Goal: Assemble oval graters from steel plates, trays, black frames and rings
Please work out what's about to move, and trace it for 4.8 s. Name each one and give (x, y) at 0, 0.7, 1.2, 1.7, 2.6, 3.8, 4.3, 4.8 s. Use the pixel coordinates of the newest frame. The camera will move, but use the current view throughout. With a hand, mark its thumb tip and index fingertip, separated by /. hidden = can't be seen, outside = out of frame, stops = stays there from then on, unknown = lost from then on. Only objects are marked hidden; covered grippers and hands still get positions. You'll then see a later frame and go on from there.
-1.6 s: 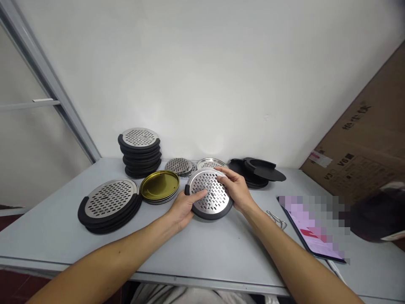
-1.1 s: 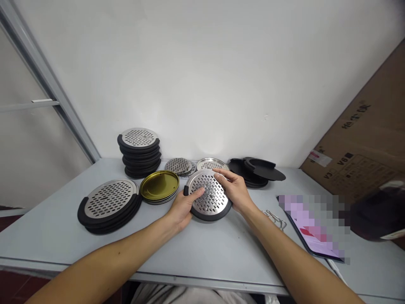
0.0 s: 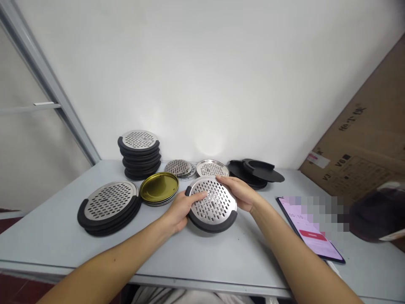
steel grater with black frame: (212, 203) (214, 205) (213, 201) (213, 198) (113, 185) hidden hidden (110, 197)
left hand: (207, 192)/(207, 189) (210, 204)/(212, 193) (207, 192)/(208, 187) (206, 192)/(207, 187) (102, 185)/(106, 181) unknown
right hand: (215, 176)/(210, 182) (216, 178)/(210, 172) (219, 174)/(216, 166) (220, 172)/(216, 168) (210, 177)/(203, 180) (206, 185)/(201, 185) stops

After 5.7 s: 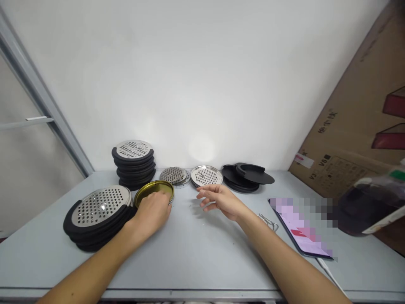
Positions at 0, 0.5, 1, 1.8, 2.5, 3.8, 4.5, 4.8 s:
gold metal tray: (154, 193) (154, 194) (159, 193) (208, 224) (204, 232) (204, 237) stops
left hand: (169, 204)/(168, 205) (160, 205)/(166, 203) (166, 203)/(171, 203) (216, 258)/(219, 259) (194, 206)/(203, 208) (186, 208)/(197, 205) (190, 210)/(196, 209) (187, 214)/(193, 213)
right hand: (200, 192)/(199, 191) (200, 193)/(198, 193) (204, 189)/(201, 188) (215, 202)/(212, 204) (208, 206)/(202, 207) (206, 207)/(197, 208) (208, 211)/(203, 208) (214, 211)/(207, 212)

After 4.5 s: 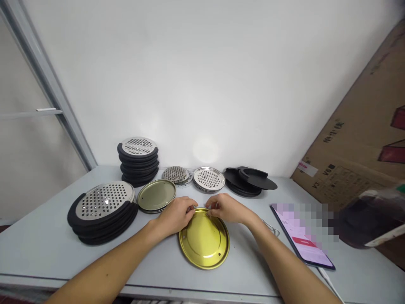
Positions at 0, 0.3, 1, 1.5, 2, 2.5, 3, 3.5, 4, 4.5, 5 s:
left hand: (193, 210)/(199, 209) (189, 214)/(195, 213) (200, 213)/(201, 213) (199, 212)/(201, 214) (199, 212)/(200, 214) (184, 185)/(184, 183) (178, 179)/(179, 177) (180, 178)/(178, 177) (181, 173)/(179, 173) (178, 171)/(181, 170) (175, 173)/(178, 173)
right hand: (211, 213)/(206, 209) (216, 212)/(209, 213) (213, 210)/(204, 213) (214, 210)/(206, 215) (214, 211)/(206, 215) (210, 210)/(203, 210) (208, 212)/(202, 210) (207, 208)/(202, 204) (207, 206)/(203, 203) stops

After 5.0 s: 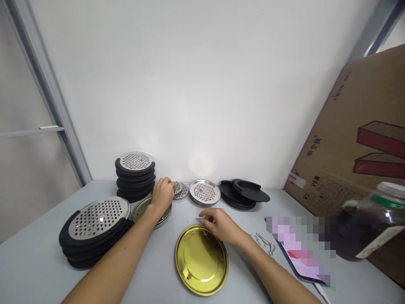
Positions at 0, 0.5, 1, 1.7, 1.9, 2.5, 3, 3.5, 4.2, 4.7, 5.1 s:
perforated steel plate: (169, 188) (169, 188) (170, 188) (168, 188) (169, 188) (168, 189) (171, 189) (170, 187) (205, 218) (205, 221) (206, 245)
left hand: (171, 187)/(175, 187) (171, 190)/(171, 187) (169, 187)/(171, 184) (174, 192)/(178, 183) (170, 193)/(175, 185) (175, 196)/(181, 186) (175, 193)/(179, 189) (174, 186)/(181, 181) (187, 229)/(201, 210) (176, 219)/(194, 208) (186, 218)/(189, 216)
right hand: (202, 220)/(198, 218) (201, 220)/(199, 220) (201, 221)/(199, 220) (201, 220)/(199, 220) (201, 221)/(199, 220) (201, 220)/(199, 221) (201, 221)/(199, 221) (203, 217)/(199, 215) (218, 210)/(212, 202) (222, 216)/(215, 209) (219, 227)/(211, 222)

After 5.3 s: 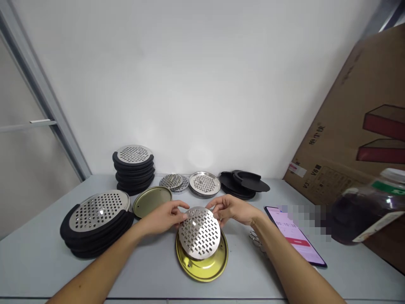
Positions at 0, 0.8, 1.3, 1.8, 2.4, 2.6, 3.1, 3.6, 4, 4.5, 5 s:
perforated steel plate: (199, 232) (201, 242) (202, 244) (202, 245) (202, 247) (202, 248) (201, 243) stops
left hand: (189, 214)/(191, 210) (192, 225)/(194, 219) (192, 225)/(194, 224) (190, 225)/(192, 224) (182, 224)/(189, 225) (184, 226)/(191, 228) (186, 217)/(193, 218) (188, 218)/(197, 220) (189, 217)/(199, 219) (189, 217)/(198, 220) (187, 219)/(197, 225)
right hand: (215, 218)/(207, 212) (213, 217)/(209, 213) (213, 217)/(208, 214) (211, 214)/(207, 211) (200, 252)/(192, 225) (199, 254)/(193, 227) (202, 227)/(198, 220) (203, 221)/(197, 223) stops

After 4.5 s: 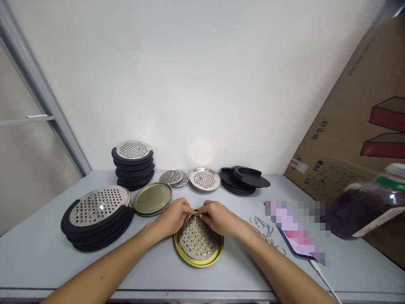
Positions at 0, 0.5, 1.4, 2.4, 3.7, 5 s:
left hand: (188, 212)/(198, 215) (187, 214)/(197, 220) (183, 219)/(188, 209) (180, 220)/(187, 216) (184, 214)/(188, 214) (185, 214)/(189, 216)
right hand: (205, 217)/(196, 219) (205, 216)/(195, 218) (210, 217)/(209, 220) (190, 227)/(188, 224) (203, 217)/(187, 220) (203, 217)/(187, 220)

